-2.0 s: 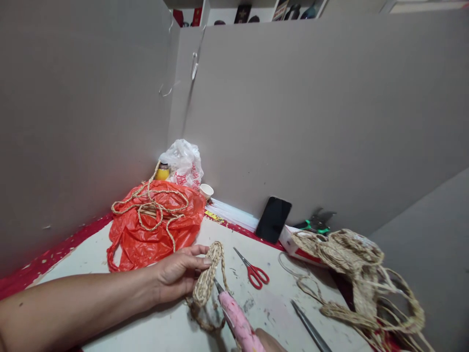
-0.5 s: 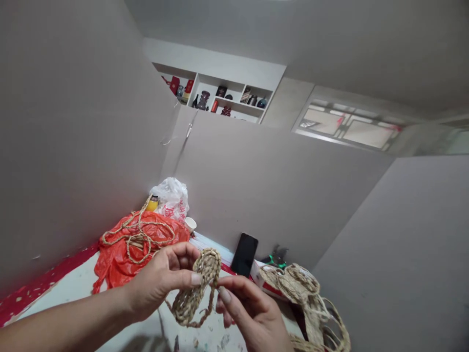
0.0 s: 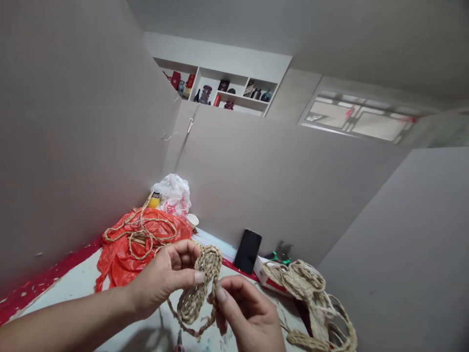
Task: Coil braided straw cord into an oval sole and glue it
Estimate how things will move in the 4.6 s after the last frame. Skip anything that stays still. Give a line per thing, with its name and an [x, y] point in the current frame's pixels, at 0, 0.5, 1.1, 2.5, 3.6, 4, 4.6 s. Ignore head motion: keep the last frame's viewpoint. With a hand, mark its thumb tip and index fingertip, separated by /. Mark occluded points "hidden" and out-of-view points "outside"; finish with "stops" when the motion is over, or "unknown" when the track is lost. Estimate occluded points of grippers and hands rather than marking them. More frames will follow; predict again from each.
coiled straw oval sole: [199, 285] [202, 286] [204, 289] [202, 282] [203, 285] [205, 289] [215, 274]
left hand: [207, 277]/[201, 263] [210, 280]/[200, 267] [211, 281]/[204, 269] [209, 273]/[207, 266] [209, 277]/[207, 265] [212, 279]/[200, 266] [210, 277]/[210, 273]
right hand: [218, 286]/[216, 293] [216, 284]/[214, 293] [215, 284]/[215, 294] [223, 275]/[218, 281] [212, 285]/[211, 294] [215, 288]/[214, 293] [218, 286]/[217, 281]

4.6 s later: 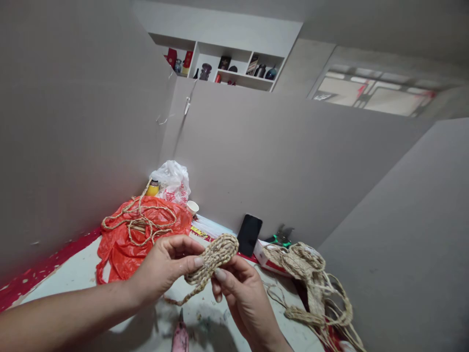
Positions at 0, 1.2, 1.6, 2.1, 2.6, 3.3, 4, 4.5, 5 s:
coiled straw oval sole: [213, 259] [221, 264] [217, 266] [216, 268] [207, 268] [196, 264] stops
left hand: [207, 262]/[207, 258] [214, 281]/[212, 270] [207, 286]/[204, 269] [205, 287]/[205, 263] [207, 288]/[205, 263] [204, 275]/[201, 260] [205, 268]/[200, 267] [201, 274]/[197, 252] [199, 274]/[197, 249]
right hand: [216, 270]/[214, 265] [219, 276]/[213, 264] [214, 279]/[210, 269] [210, 284]/[204, 263] [207, 279]/[206, 267] [206, 280]/[206, 263] [205, 279]/[204, 265] [205, 278]/[203, 266] [203, 282]/[206, 263]

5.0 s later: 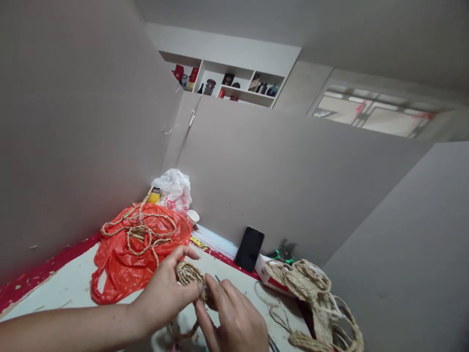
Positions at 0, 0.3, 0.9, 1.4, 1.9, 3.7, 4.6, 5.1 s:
coiled straw oval sole: [192, 278] [215, 272] [201, 266] [200, 240] [397, 235] outside [239, 263] [216, 279]
loose braided straw cord: [139, 232] [139, 232] [139, 232] [139, 232] [139, 232] [207, 108] [119, 279] [112, 248]
left hand: [198, 289]/[197, 262] [206, 274]/[203, 247] [211, 289]/[210, 270] [208, 252]/[202, 249] [392, 271]/[362, 253] [195, 89]/[211, 80] [193, 239]/[192, 230] [186, 251]/[194, 217]
right hand: [202, 298]/[206, 277] [217, 288]/[216, 278] [210, 296]/[211, 274] [210, 295]/[207, 292] [298, 318]/[289, 277] [420, 234]/[406, 234] [225, 258]/[213, 255] [204, 285]/[195, 284]

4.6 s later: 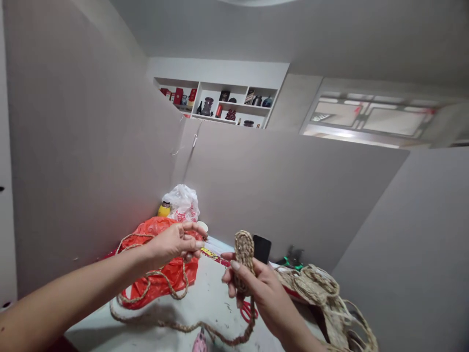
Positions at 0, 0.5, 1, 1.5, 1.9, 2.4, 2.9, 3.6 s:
coiled straw oval sole: [244, 264] [226, 278] [219, 270] [210, 253] [206, 255] [211, 261] [212, 258] [208, 260]
loose braided straw cord: [147, 284] [136, 258] stops
left hand: [206, 245]/[204, 239] [201, 256]/[205, 228] [220, 267]/[217, 266] [219, 258]/[218, 250] [217, 262]/[219, 258] [223, 269]/[224, 263] [222, 269]/[222, 261] [222, 264]/[220, 271]
right hand: [232, 259]/[223, 259] [217, 282]/[210, 283] [214, 290]/[205, 281] [221, 268]/[217, 270] [229, 267]/[226, 268] [231, 273]/[228, 273] [228, 274]/[223, 271] [230, 271]/[225, 275]

